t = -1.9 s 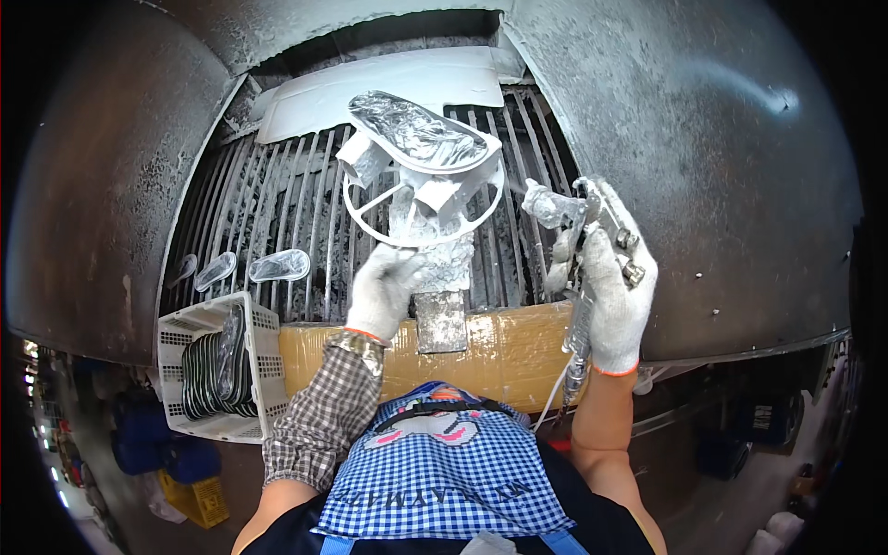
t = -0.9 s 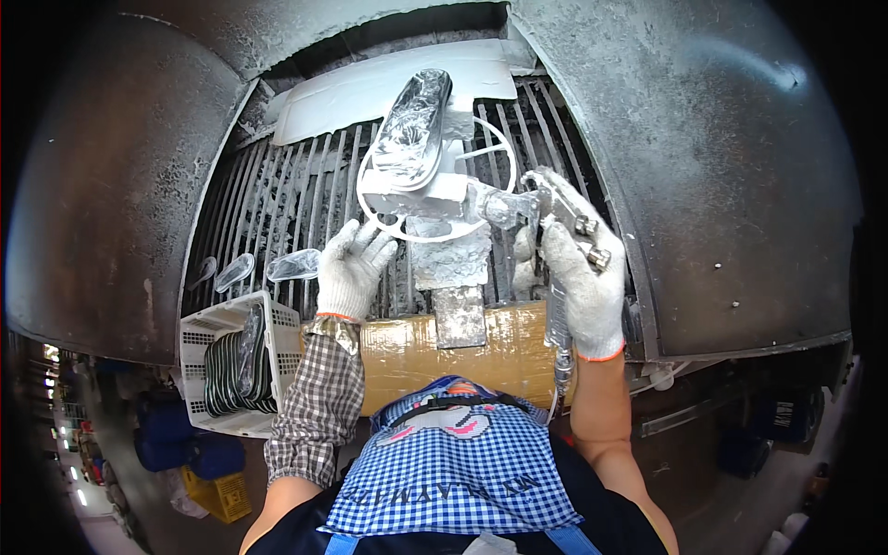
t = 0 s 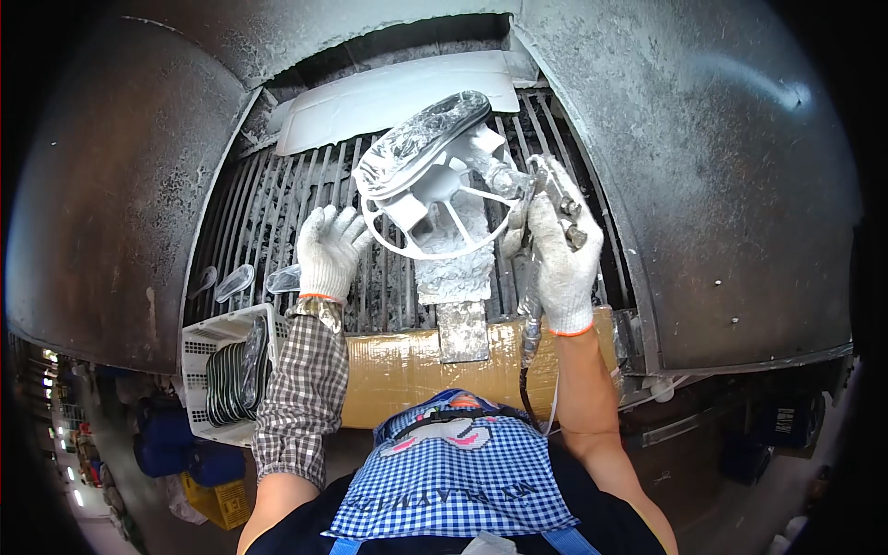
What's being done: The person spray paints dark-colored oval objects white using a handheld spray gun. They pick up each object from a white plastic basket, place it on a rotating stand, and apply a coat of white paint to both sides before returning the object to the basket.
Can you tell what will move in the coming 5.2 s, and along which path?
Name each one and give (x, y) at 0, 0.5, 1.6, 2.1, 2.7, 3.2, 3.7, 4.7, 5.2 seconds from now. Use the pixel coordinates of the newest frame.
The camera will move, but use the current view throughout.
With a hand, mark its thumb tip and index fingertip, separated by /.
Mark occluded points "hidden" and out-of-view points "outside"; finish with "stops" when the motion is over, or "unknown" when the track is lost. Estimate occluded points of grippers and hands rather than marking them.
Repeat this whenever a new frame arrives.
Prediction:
metal spray gun: (534, 197) (521, 208) (573, 194) (600, 220) (601, 228) (583, 238) (534, 233) (559, 197) (458, 231)
film-covered oval shoe sole: (420, 142) (418, 150) (415, 137) (427, 138) (424, 138) (431, 141) (429, 146) (401, 143) (403, 138)
left hand: (316, 210)/(336, 208) (344, 236)/(355, 243) (355, 247)/(391, 240) (332, 246)/(362, 239) (369, 248)/(406, 242) (338, 241)/(369, 237) (327, 237)/(357, 232) (368, 249)/(407, 240) (354, 247)/(386, 238)
right hand: (535, 199)/(541, 162) (511, 222)/(525, 177) (575, 194)/(585, 161) (605, 224)/(610, 187) (602, 240)/(606, 196) (588, 250)/(588, 203) (533, 246)/(533, 198) (549, 210)/(567, 173) (452, 251)/(461, 190)

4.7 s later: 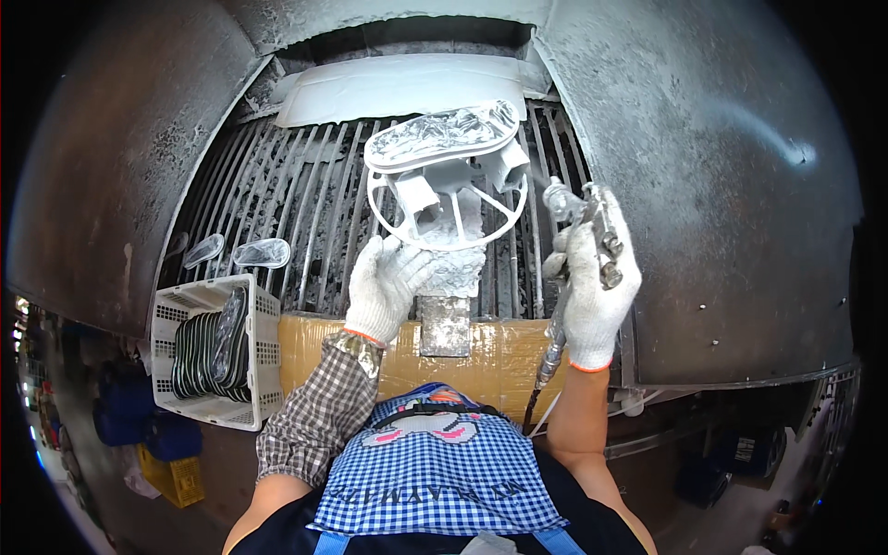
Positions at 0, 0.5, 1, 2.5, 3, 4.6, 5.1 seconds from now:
metal spray gun: (583, 219) (491, 238) (545, 240) (497, 339) (508, 338) (500, 339) (510, 337)
film-covered oval shoe sole: (441, 137) (445, 133) (445, 133) (300, 226) (332, 257) (315, 243) (315, 243)
film-covered oval shoe sole: (229, 334) (229, 334) (229, 334) (229, 334) (229, 334) (221, 337) (288, 325)
left hand: (371, 237)/(409, 233) (356, 233)/(389, 228) (364, 237)/(389, 237) (300, 234)/(299, 224) (328, 261)/(338, 255) (214, 357)/(197, 352) (252, 348)/(260, 333)
right hand: (575, 230)/(592, 197) (485, 257)/(497, 197) (540, 265)/(549, 215) (487, 354)/(498, 320) (497, 354)/(508, 325) (492, 353)/(498, 319) (497, 353)/(515, 311)

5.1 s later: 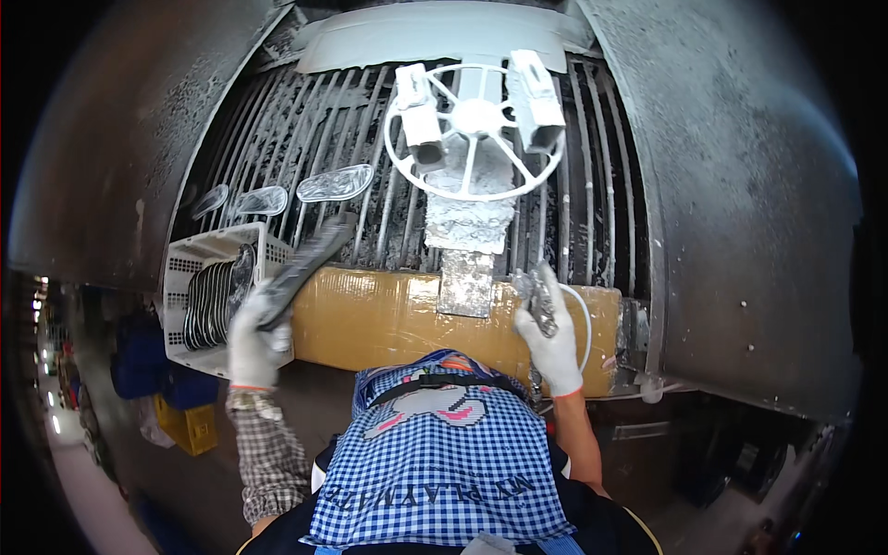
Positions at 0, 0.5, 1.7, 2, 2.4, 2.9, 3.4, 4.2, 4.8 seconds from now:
metal spray gun: (537, 297) (486, 308) (593, 301) (588, 305) (591, 305) (589, 305) (594, 296) (488, 170) (537, 145)
film-covered oval shoe sole: (300, 271) (490, 257) (503, 179) (478, 55) (476, 58) (474, 66) stops
left hand: (259, 296)/(270, 279) (439, 253)/(457, 259) (403, 137)/(405, 120) (384, 36)/(388, 27) (399, 39)/(401, 33) (388, 57)/(389, 54) (347, 91)/(343, 85) (453, 191)/(478, 185) (467, 196)/(485, 186)
right hand: (521, 313)/(545, 269) (480, 336)/(495, 273) (578, 306)/(599, 279) (575, 307)/(598, 281) (578, 310)/(599, 283) (574, 311)/(594, 282) (584, 302)/(598, 277) (485, 211)/(496, 139) (532, 169)/(549, 119)

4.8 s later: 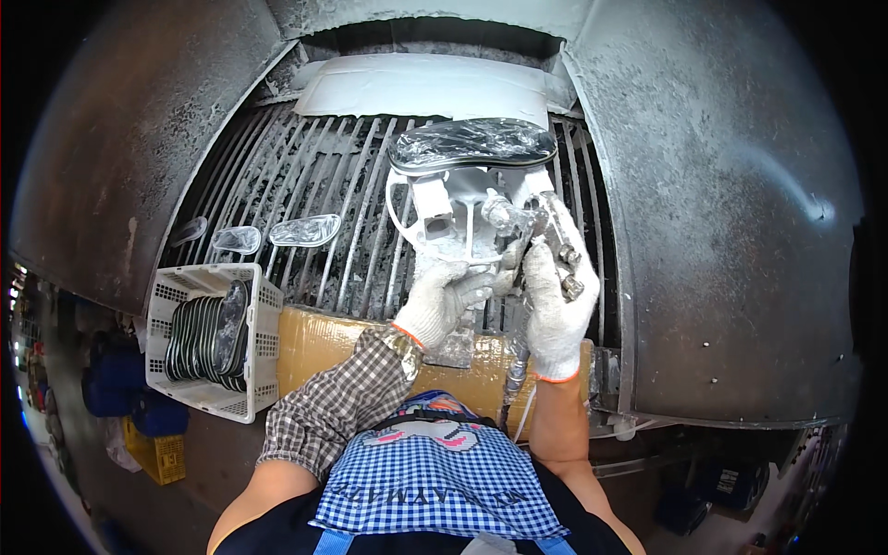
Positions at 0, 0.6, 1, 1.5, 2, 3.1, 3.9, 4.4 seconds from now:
metal spray gun: (534, 229) (558, 241) (590, 238) (589, 237) (623, 248) (612, 275) (580, 246) (578, 224)
left hand: (459, 261)/(475, 251) (465, 265)/(480, 256) (459, 262)/(475, 254) (452, 260)/(467, 248) (418, 255)/(439, 245) (427, 265)/(446, 253) (385, 241)/(408, 225) (354, 215)/(380, 212)
right hand: (530, 251)/(545, 205) (551, 260)/(561, 218) (582, 247)/(602, 211) (586, 245)/(597, 210) (628, 252)/(634, 220) (621, 284)/(626, 242) (586, 256)/(587, 219) (586, 229)/(585, 198)

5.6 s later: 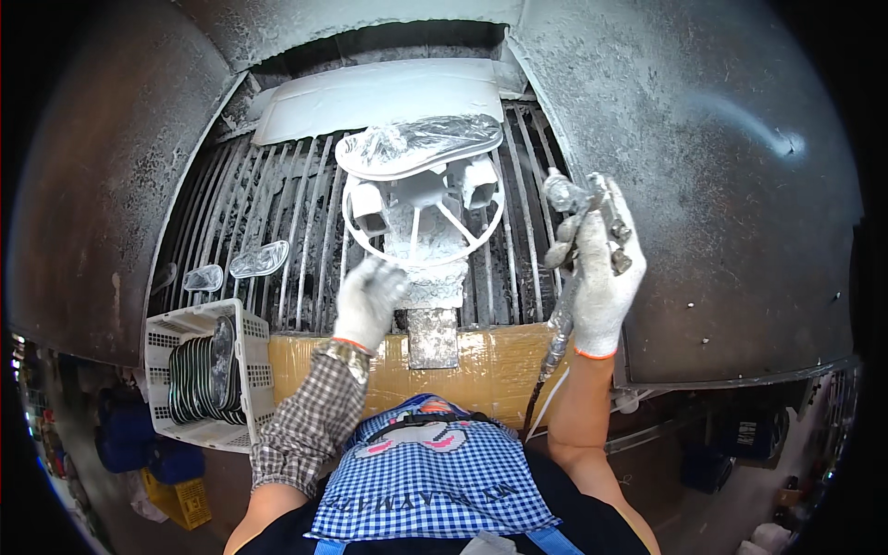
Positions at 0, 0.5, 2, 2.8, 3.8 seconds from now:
metal spray gun: (583, 211) (535, 227) (589, 257) (521, 240) (471, 264)
left hand: (371, 262)/(380, 261) (390, 264)/(409, 255) (372, 255)/(398, 246) (308, 232)/(335, 229) (360, 257)/(385, 248)
right hand: (589, 216)/(598, 182) (530, 239)/(537, 197) (593, 269)/(598, 224) (521, 258)/(525, 209) (470, 293)/(481, 223)

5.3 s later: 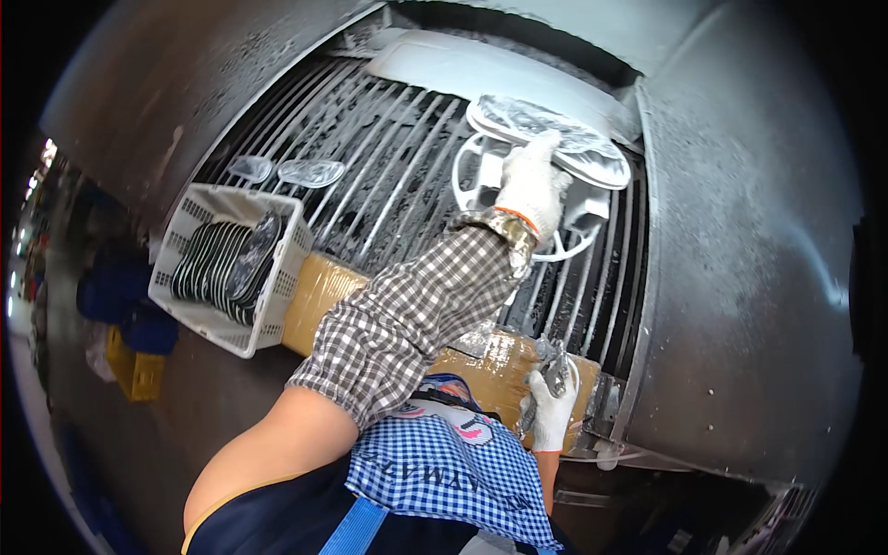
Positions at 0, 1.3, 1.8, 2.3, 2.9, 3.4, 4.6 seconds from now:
metal spray gun: (552, 366) (532, 350) (525, 346) (526, 351) (528, 348) (543, 349) (492, 341)
film-covered oval shoe sole: (547, 139) (351, 197) stops
film-covered oval shoe sole: (257, 255) (257, 255) (257, 255) (253, 256) (249, 251) (314, 246) (497, 290)
left hand: (563, 152)/(555, 136) (379, 230)/(385, 240) (264, 275)/(250, 260) (250, 298)/(219, 280) (228, 267)/(231, 263) (277, 263)/(276, 237) (460, 308)/(492, 294)
right hand: (534, 373)/(548, 358) (514, 357)/(525, 344) (510, 354)/(519, 337) (514, 355)/(521, 338) (517, 354)/(527, 334) (528, 355)/(552, 326) (479, 358)/(509, 305)

